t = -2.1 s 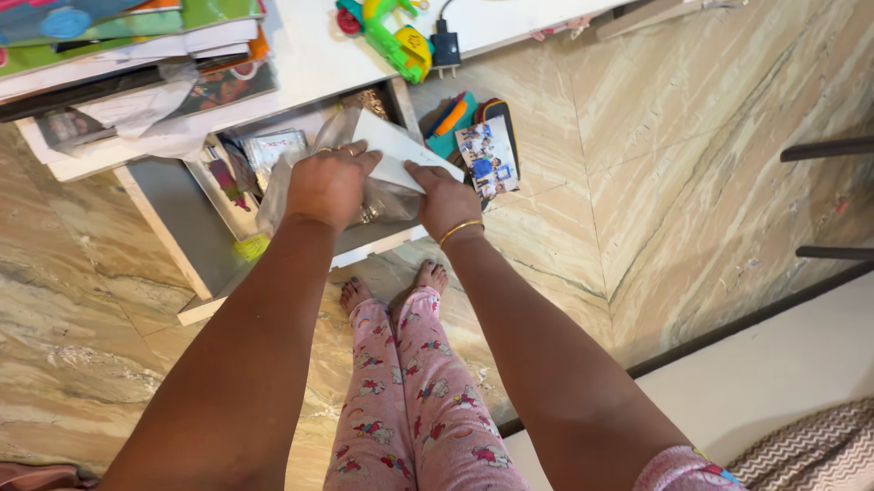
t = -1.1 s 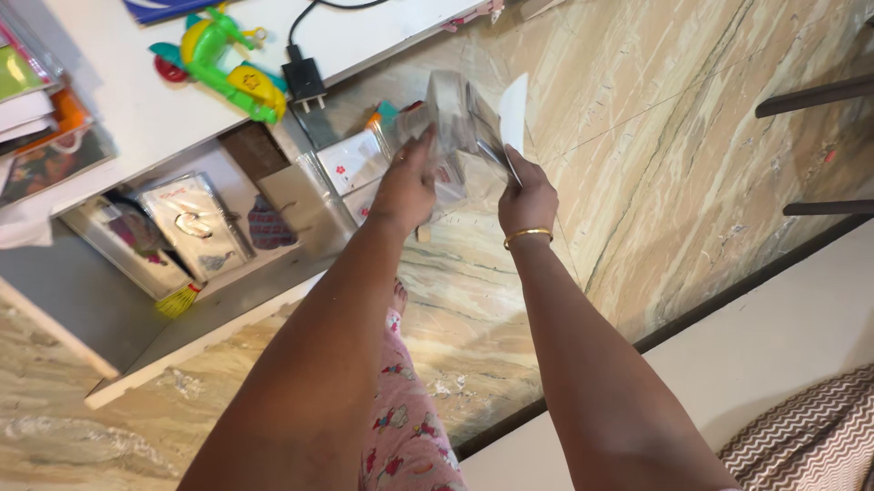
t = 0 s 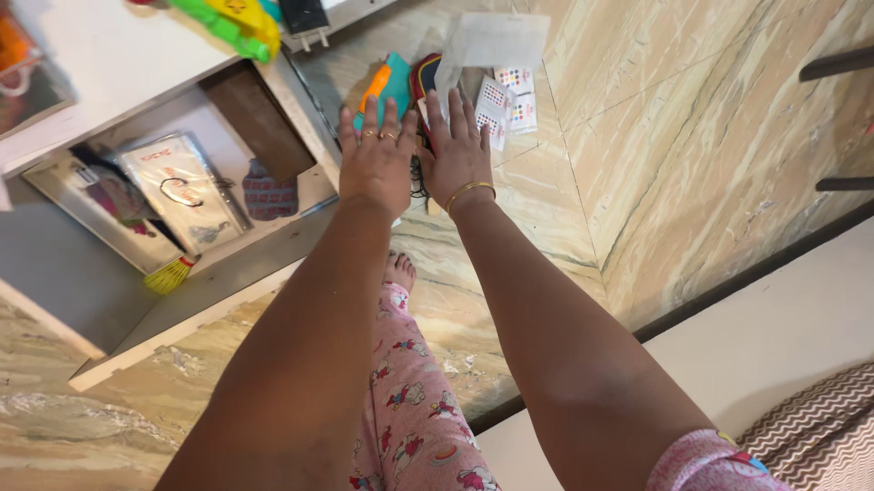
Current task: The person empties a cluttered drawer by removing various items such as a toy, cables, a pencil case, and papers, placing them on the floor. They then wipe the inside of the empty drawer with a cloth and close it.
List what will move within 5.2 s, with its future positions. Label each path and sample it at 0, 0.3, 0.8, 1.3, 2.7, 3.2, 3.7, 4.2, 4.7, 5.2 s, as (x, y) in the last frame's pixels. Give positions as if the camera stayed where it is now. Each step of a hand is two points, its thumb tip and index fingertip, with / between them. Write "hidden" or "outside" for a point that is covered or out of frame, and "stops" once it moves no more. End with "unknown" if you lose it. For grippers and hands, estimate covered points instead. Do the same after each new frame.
narrow white open box with colourful item: (102, 207) (102, 207) (102, 207) (102, 207) (120, 240) (119, 264) (180, 292) (336, 247) (428, 174) (453, 145)
left hand: (403, 158)/(410, 110) (286, 190)/(280, 108) (98, 345)/(36, 282) (74, 345)/(33, 298) (108, 262)/(42, 229) (83, 295)/(50, 266) (140, 311)/(109, 279) (302, 259)/(277, 223) (405, 208)/(384, 166) (428, 172)/(426, 157)
right hand: (417, 148)/(433, 91) (326, 162)/(305, 90) (176, 279)/(124, 231) (137, 304)/(89, 267) (149, 238)/(167, 195) (158, 262)/(168, 241) (216, 284)/(236, 267) (368, 238)/(387, 240) (443, 182)/(460, 186) (464, 152)/(476, 154)

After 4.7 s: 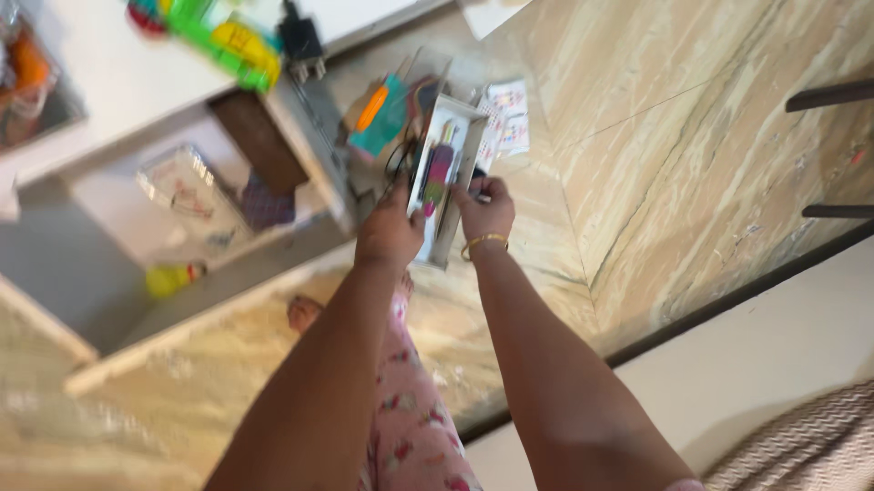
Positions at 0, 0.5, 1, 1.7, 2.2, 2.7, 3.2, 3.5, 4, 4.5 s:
narrow white open box with colourful item: (442, 177) (461, 149) (449, 148) stops
flat white plastic pouch with red lettering: (194, 199) (194, 199) (194, 199) (194, 199) (194, 199) (199, 203) (186, 215) (137, 229) (179, 205) (342, 171)
left hand: (419, 210)/(400, 168) (436, 175)/(434, 161) (431, 175)/(422, 136) (232, 281)/(210, 245) (166, 302)/(131, 267) (176, 248)/(143, 219) (198, 264)/(138, 212) (167, 306)/(67, 237) (171, 279)/(113, 206) (322, 210)/(331, 157)
right hand: (456, 185)/(471, 190) (471, 157)/(483, 159) (459, 175)/(471, 156) (270, 250)/(273, 240) (204, 276)/(208, 243) (200, 218)/(211, 170) (187, 224)/(217, 200) (129, 257)/(147, 244) (154, 227)/(186, 225) (376, 186)/(371, 203)

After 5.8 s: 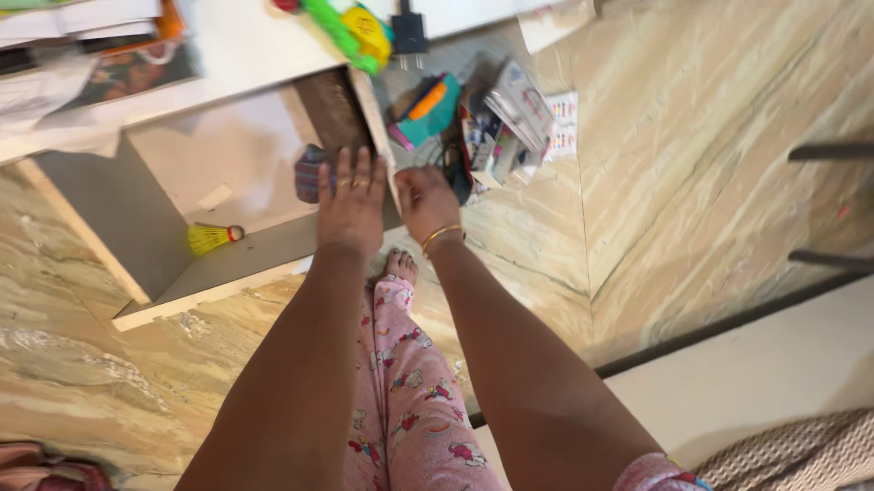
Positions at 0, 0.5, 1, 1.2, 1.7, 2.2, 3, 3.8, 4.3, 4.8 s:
blue and purple knitted pouch: (313, 175) (313, 175) (313, 184) (288, 221) (376, 216) (461, 152) (464, 139) stops
yellow shuttlecock: (212, 237) (212, 237) (212, 237) (212, 237) (212, 237) (212, 237) (212, 237) (212, 237) (212, 237) (257, 223)
left hand: (370, 204)/(379, 157) (236, 252)/(231, 214) (256, 233)/(250, 196) (255, 253)/(232, 197) (346, 250)/(323, 197) (398, 200)/(406, 156) (166, 288)/(119, 237) (220, 249)/(189, 204) (246, 250)/(228, 209) (249, 211)/(246, 201)
right hand: (399, 182)/(399, 179) (345, 228)/(341, 224) (324, 218)/(309, 195) (280, 234)/(281, 202) (359, 212)/(366, 192) (448, 180)/(462, 154) (196, 252)/(180, 214) (242, 235)/(214, 199) (251, 240)/(233, 205) (269, 223)/(262, 197)

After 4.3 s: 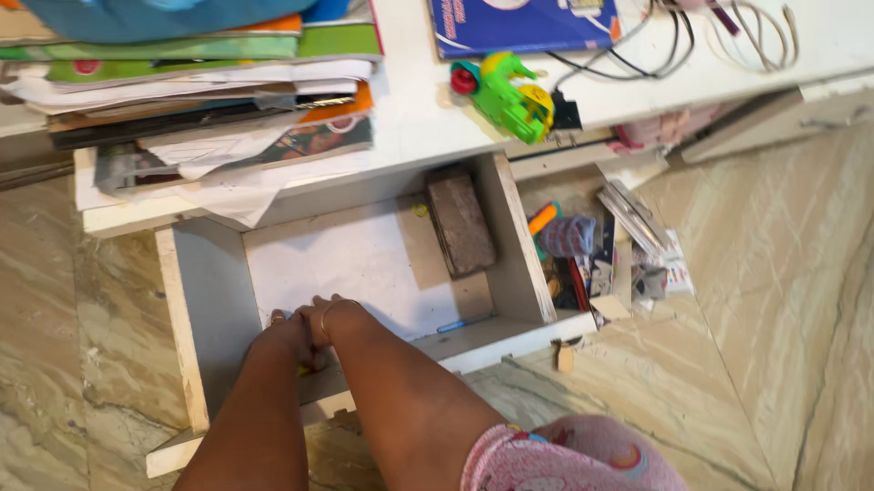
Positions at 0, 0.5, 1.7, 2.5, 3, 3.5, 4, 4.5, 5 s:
yellow shuttlecock: (306, 367) (325, 340) (584, 218) hidden hidden hidden hidden hidden hidden
brown wooden box: (460, 221) (460, 221) (460, 221) (460, 221) (461, 211) (453, 217) (407, 234) (584, 223) (596, 234)
left hand: (309, 369)/(299, 321) (323, 322)/(320, 314) (581, 221)/(594, 179) (387, 230)/(388, 194) (375, 268)/(362, 226) (384, 264)/(375, 228) (384, 262)/(368, 208) (387, 265)/(372, 220) (356, 274)/(346, 231)
right hand: (316, 358)/(304, 318) (340, 340)/(336, 313) (574, 224)/(613, 203) (409, 215)/(409, 177) (416, 227)/(413, 185) (438, 224)/(474, 167) (397, 232)/(414, 168) (584, 222)/(569, 137) (596, 224)/(638, 180)

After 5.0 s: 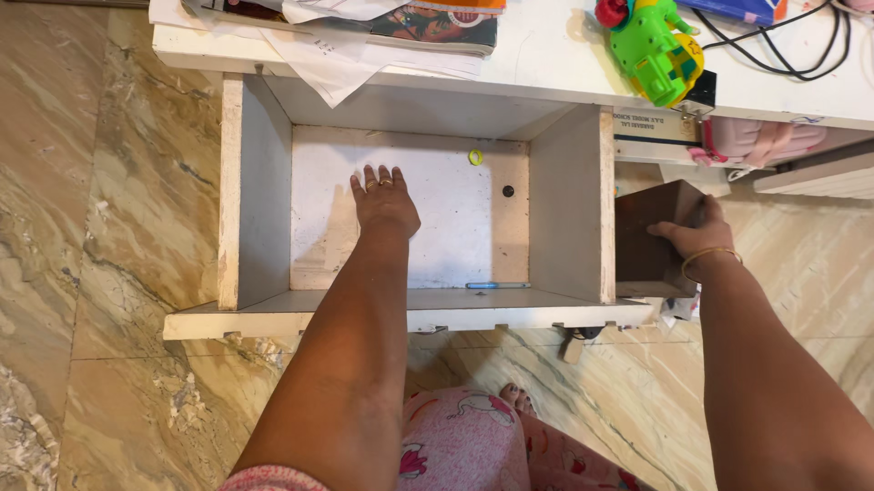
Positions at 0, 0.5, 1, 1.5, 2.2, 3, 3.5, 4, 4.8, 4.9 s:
brown wooden box: (657, 240) (646, 256) (645, 263) stops
small black button: (508, 191) (508, 191) (508, 191) hidden hidden hidden hidden (651, 274) (647, 262) (647, 260)
left hand: (396, 214)/(395, 165) (394, 213)/(396, 164) (402, 209)/(405, 162) (436, 207)/(434, 161) (441, 211)/(451, 174) (602, 170)/(629, 122) (657, 265)/(677, 228) (631, 296)/(644, 261) (661, 264)/(669, 242) (658, 241)/(673, 213)
right hand: (657, 230)/(714, 197) (648, 259)/(659, 258) (692, 148)/(688, 160) (483, 185)/(491, 168) (486, 179)/(495, 165) (617, 137)/(635, 116) (679, 252)/(686, 246) (652, 277)/(653, 269) (666, 248)/(685, 239) (697, 232)/(720, 224)

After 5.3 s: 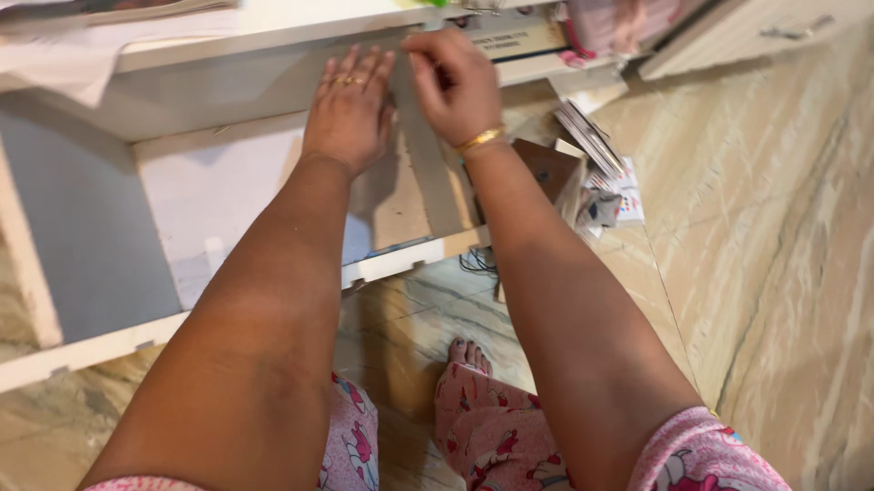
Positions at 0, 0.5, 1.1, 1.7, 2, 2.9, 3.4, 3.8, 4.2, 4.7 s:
left hand: (384, 113)/(386, 57) (276, 204)/(256, 153) (288, 200)/(277, 152) (402, 84)/(399, 34) (495, 95)/(497, 44) (504, 163)/(501, 137) (497, 164)/(496, 136) (498, 178)/(508, 148) (491, 155)/(491, 117) (510, 99)/(511, 50)
right hand: (418, 62)/(412, 52) (326, 158)/(331, 138) (348, 169)/(346, 155) (415, 83)/(415, 71) (512, 92)/(515, 79) (512, 172)/(509, 161) (606, 193)/(607, 194) (586, 233)/(581, 228) (599, 215)/(600, 221) (560, 66)/(560, 61)

